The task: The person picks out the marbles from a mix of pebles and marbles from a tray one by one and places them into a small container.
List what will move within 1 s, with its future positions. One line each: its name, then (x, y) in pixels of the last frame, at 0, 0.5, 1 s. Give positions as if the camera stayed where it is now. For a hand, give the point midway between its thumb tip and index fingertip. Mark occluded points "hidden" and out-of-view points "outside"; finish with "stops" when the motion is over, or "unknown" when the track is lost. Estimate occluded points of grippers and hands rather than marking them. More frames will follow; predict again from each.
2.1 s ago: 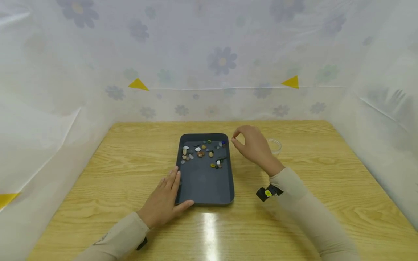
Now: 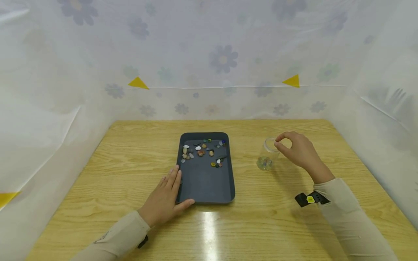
right hand: (277, 143) (276, 139) (252, 130)

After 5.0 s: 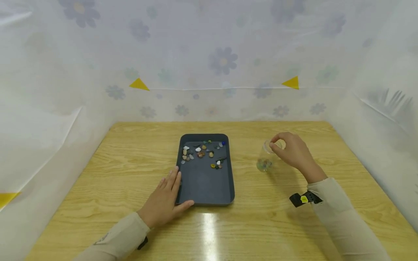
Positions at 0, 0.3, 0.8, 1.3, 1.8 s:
right hand: (272, 144) (273, 145) (272, 144) (270, 138) (240, 132)

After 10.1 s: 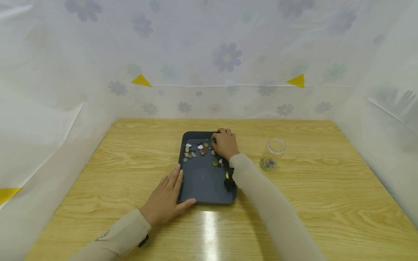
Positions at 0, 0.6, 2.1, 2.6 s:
yellow-green marble: (213, 139) (212, 138) (273, 141) (275, 143)
right hand: (213, 142) (212, 138) (276, 140) (278, 145)

